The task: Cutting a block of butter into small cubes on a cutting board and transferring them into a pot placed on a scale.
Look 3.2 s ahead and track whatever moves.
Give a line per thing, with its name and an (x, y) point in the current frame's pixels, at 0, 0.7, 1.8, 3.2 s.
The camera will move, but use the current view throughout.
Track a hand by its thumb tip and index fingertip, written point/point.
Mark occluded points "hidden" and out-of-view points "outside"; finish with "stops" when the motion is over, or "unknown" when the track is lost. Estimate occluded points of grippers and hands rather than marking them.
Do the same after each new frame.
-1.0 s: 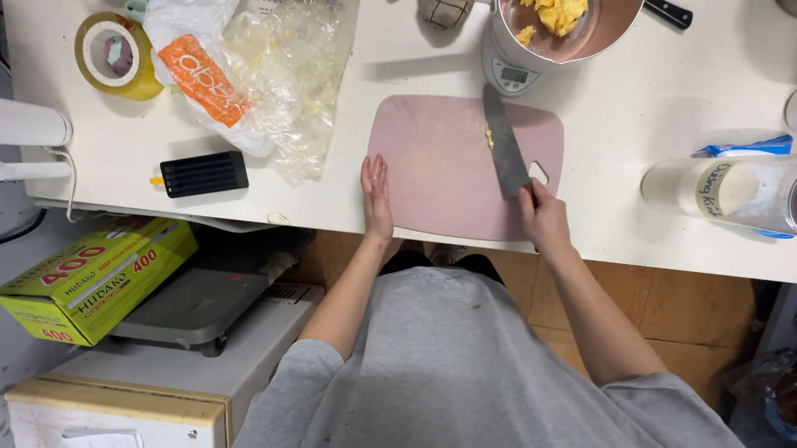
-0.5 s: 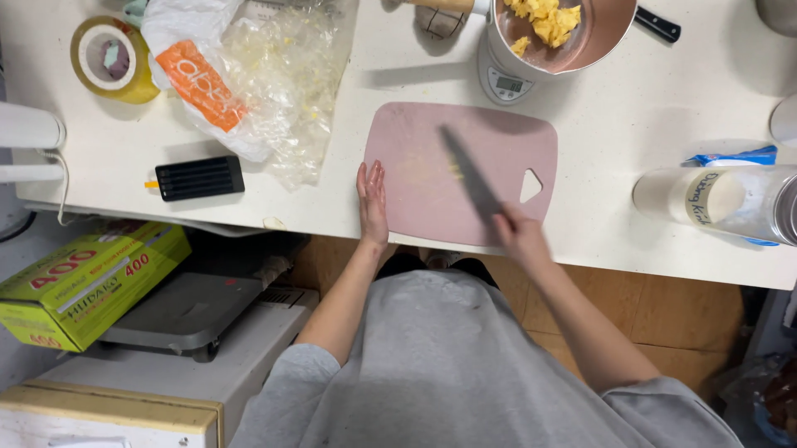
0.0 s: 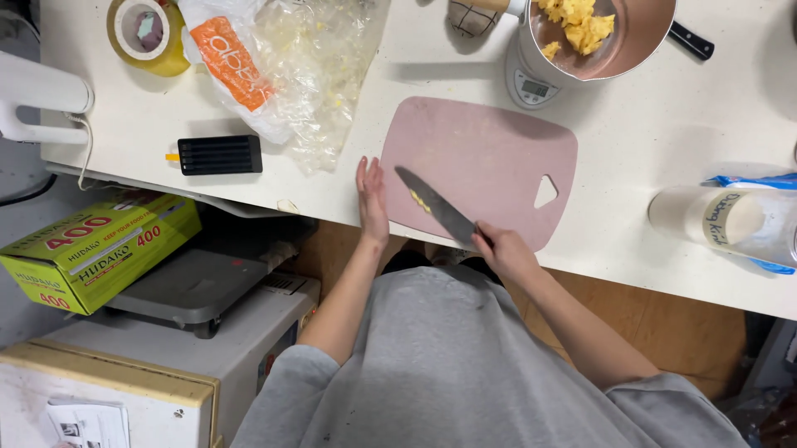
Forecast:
large kitchen knife with brown handle: (450, 218) (633, 156) (695, 69) (657, 121)
left hand: (362, 180)/(362, 158) (590, 163)/(626, 134) outside (572, 63)/(582, 26)
right hand: (476, 234)/(476, 227) (644, 199)/(625, 220) (718, 108)/(706, 115) (676, 173)/(644, 177)

